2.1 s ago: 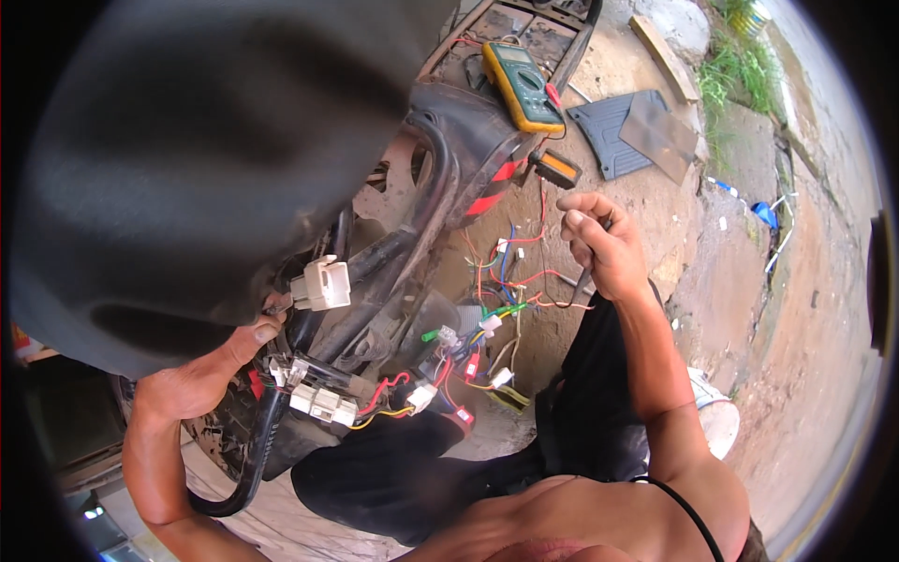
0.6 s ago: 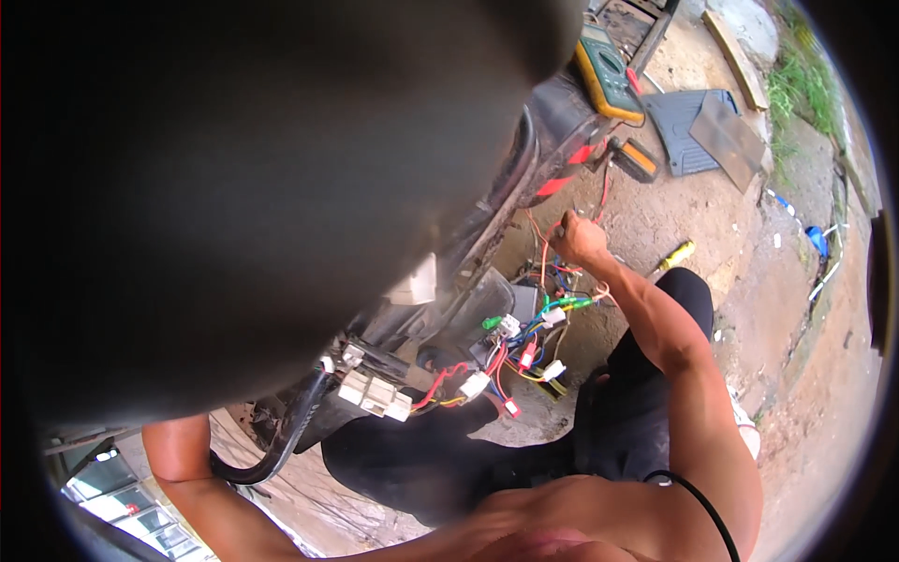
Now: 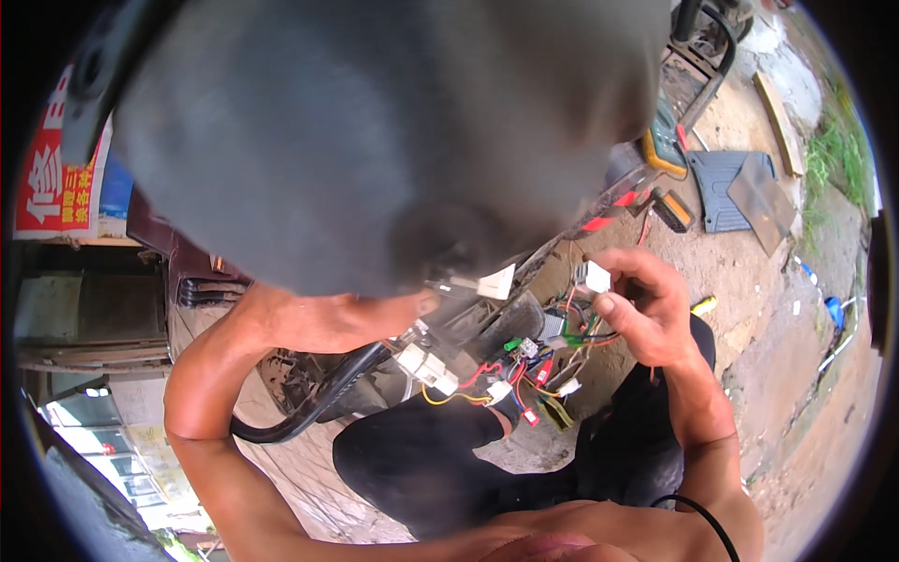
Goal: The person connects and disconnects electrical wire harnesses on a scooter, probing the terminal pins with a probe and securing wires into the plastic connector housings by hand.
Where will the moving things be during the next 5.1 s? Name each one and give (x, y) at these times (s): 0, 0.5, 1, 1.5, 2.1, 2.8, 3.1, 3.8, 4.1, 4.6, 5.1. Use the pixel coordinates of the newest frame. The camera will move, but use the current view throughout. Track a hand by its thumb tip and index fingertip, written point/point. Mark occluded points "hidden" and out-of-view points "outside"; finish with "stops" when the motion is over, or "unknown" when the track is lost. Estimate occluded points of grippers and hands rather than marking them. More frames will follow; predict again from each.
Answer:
beige connector housing: (493, 284) (491, 274) (479, 304) (469, 282) (466, 283) (467, 279) (483, 282) (475, 278) (478, 280) (478, 280) (480, 287)
white plug with colored wires: (596, 277) (568, 249) (506, 267) (519, 266) (522, 266) (527, 271) (535, 285) (519, 274) (521, 282) (519, 285) (516, 288)
left hand: (399, 289)/(426, 232) (418, 280)/(439, 248) (445, 322)/(455, 274) (427, 297)/(436, 266) (431, 298)/(436, 271) (436, 297)/(437, 264) (447, 297)/(449, 258) (434, 299)/(435, 271) (437, 298)/(438, 271) (436, 298)/(438, 269) (442, 300)/(446, 266)
right hand: (597, 299)/(592, 267) (578, 268)/(555, 221) (529, 277)/(494, 271) (540, 273)/(512, 269) (531, 306)/(525, 259) (539, 306)/(541, 268) (546, 317)/(547, 280) (541, 305)/(535, 273) (541, 315)/(539, 281) (537, 318)/(534, 286) (528, 323)/(527, 286)

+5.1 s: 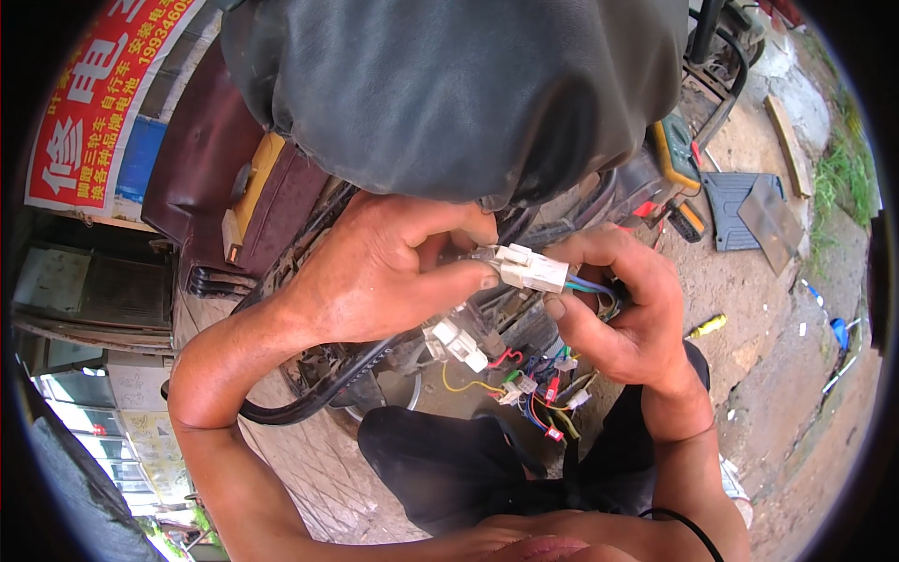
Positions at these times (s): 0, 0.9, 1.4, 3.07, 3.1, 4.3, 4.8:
beige connector housing: (514, 266) (506, 257) (511, 252) (513, 257) (517, 254) (527, 236) (500, 246)
white plug with colored wires: (545, 274) (549, 265) (553, 260) (556, 266) (564, 262) (573, 221) (554, 234)
left hand: (477, 276)/(482, 244) (469, 267)/(468, 239) (453, 205)/(449, 201) (446, 242)/(466, 213) (445, 242)/(465, 213) (437, 215)/(451, 193) (442, 243)/(443, 233)
right hand: (558, 301)/(559, 263) (559, 302)/(553, 258) (564, 291)/(555, 249) (570, 293)/(562, 254) (582, 286)/(576, 248) (541, 260)/(570, 178) (513, 285)/(554, 186)

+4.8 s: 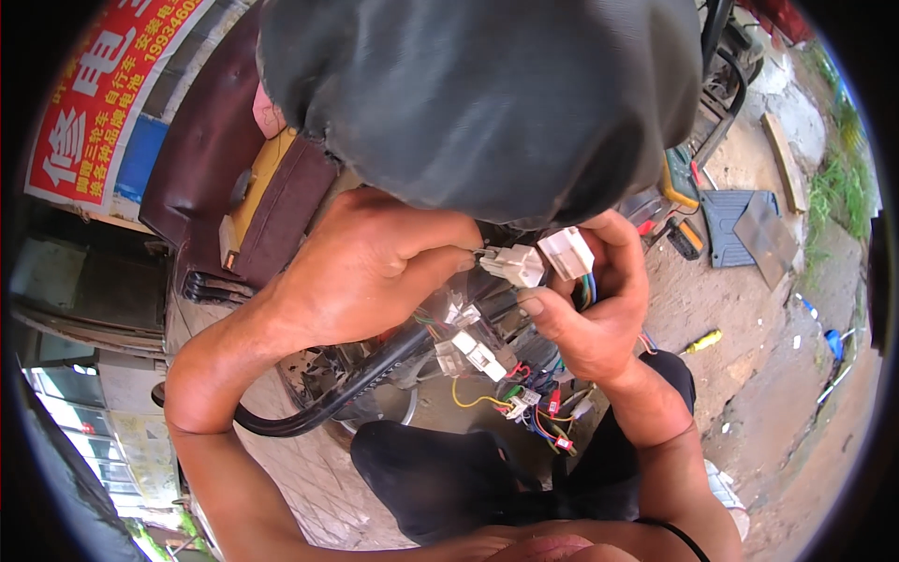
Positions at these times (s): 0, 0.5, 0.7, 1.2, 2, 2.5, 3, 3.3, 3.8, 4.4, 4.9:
beige connector housing: (514, 264) (502, 273) (509, 280) (521, 288) (542, 246) (553, 240) (532, 245) (540, 236) (540, 245) (529, 244) (532, 252)
white plug with colored wires: (566, 253) (545, 258) (547, 256) (556, 258) (584, 245) (588, 229) (572, 235) (577, 230) (578, 235) (566, 237) (571, 241)
left hand: (457, 259)/(459, 250) (451, 264)/(464, 246) (455, 267)/(466, 249) (474, 264)/(468, 252) (472, 244)/(470, 235) (464, 253)/(476, 232) (469, 249)/(481, 226) (464, 242)/(472, 222) (468, 246)/(484, 224) (458, 241)/(459, 240) (466, 241)/(466, 236)
right hand: (525, 302)/(567, 206) (517, 311)/(546, 215) (535, 311)/(546, 228) (526, 319)/(545, 219) (546, 263)/(578, 204) (551, 259)/(572, 202) (539, 267)/(572, 202) (546, 253)/(574, 205) (536, 264)/(560, 208) (536, 262)/(550, 220) (529, 277)/(562, 203)

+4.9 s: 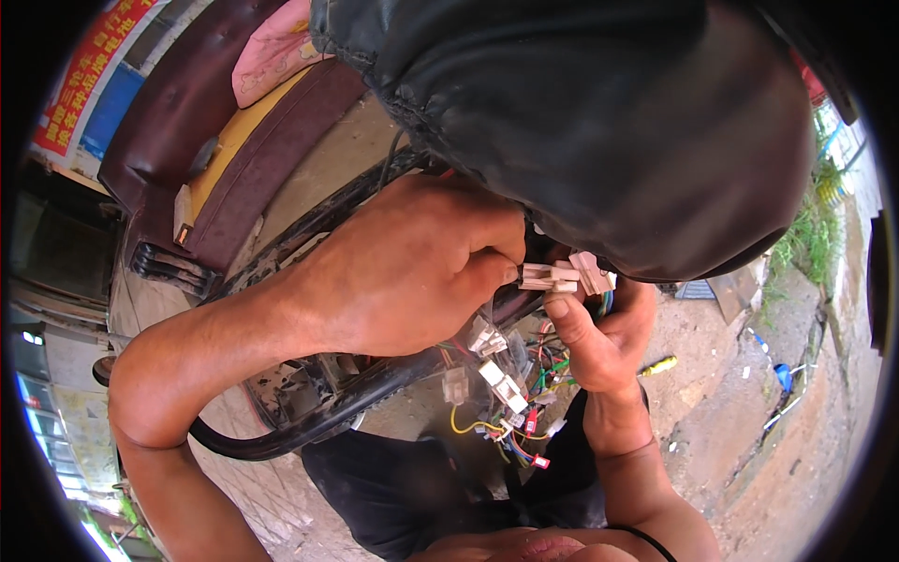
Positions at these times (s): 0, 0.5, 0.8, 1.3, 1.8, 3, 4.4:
beige connector housing: (549, 278) (564, 263) (560, 264) (557, 267) (553, 288) (519, 270) (531, 291)
white plug with colored wires: (591, 273) (618, 271) (615, 272) (607, 276) (645, 280) hidden hidden
thin wire with metal terminal: hidden hidden hidden (525, 272) (521, 282) (475, 279) hidden
left hand: (499, 262)/(496, 256) (484, 248)/(484, 239) (446, 272)/(470, 259) (497, 284)/(508, 267) (496, 289)/(498, 279) (471, 294)/(470, 273) (480, 300)/(488, 288)
right hand: (548, 305)/(583, 231) (590, 275)/(604, 226) (588, 280)/(600, 228) (585, 281)/(608, 228) (625, 288)/(634, 249) (570, 349)/(578, 339) (568, 320)/(580, 317)

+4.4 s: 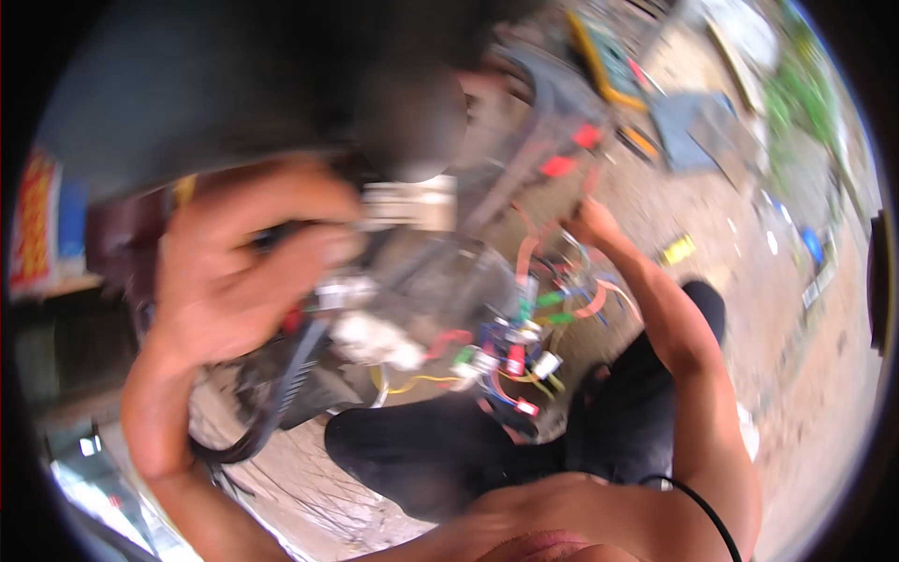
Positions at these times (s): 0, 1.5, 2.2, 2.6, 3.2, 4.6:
beige connector housing: (413, 205) (446, 188) (426, 179) (411, 191) (403, 178) hidden
black test probe: hidden (558, 235) (501, 246) (432, 240) (426, 245) (428, 215)
thin wire with metal terminal: hidden (409, 185) hidden hidden (403, 232) (401, 181)
left hand: (351, 238)/(357, 221) (372, 219)/(385, 194) (372, 232)/(384, 205) (354, 262)/(363, 218) (368, 241)/(370, 217) (371, 193)/(388, 161)
right hand: (565, 224)/(578, 218) (567, 197)/(542, 163) (507, 260)/(483, 225) (434, 253)/(444, 249) (433, 244)/(425, 242) (447, 229)/(430, 193)

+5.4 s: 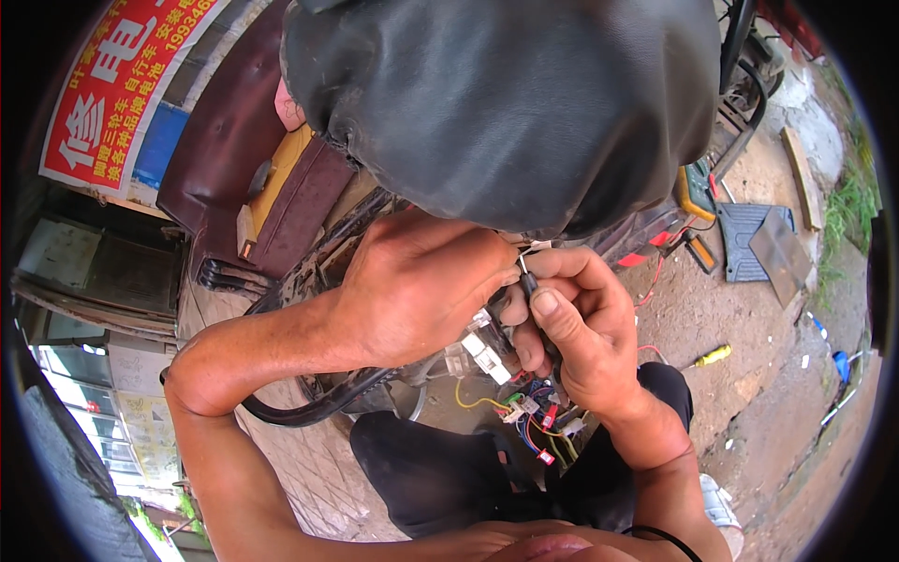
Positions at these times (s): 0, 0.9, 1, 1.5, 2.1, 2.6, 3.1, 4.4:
black test probe: (530, 287) (530, 285) (531, 285) (557, 291) (600, 272) (618, 261) (599, 262) hidden
thin wire with metal terminal: (530, 250) (529, 247) (531, 249) (534, 252) (537, 263) (525, 253) (512, 242) (489, 272)
left hand: (492, 266)/(498, 257) (488, 272)/(498, 264) (488, 273)/(497, 269) (498, 266)/(508, 248) (494, 272)/(509, 258) (496, 273)/(504, 261) (483, 255)/(492, 238) (467, 265)/(487, 257)
right hand: (543, 292)/(528, 268) (545, 294)/(532, 266) (543, 293)/(531, 266) (559, 287)/(546, 257) (558, 267)/(554, 271) (569, 259)/(575, 250) (547, 257)/(557, 216) (598, 216)/(583, 211)

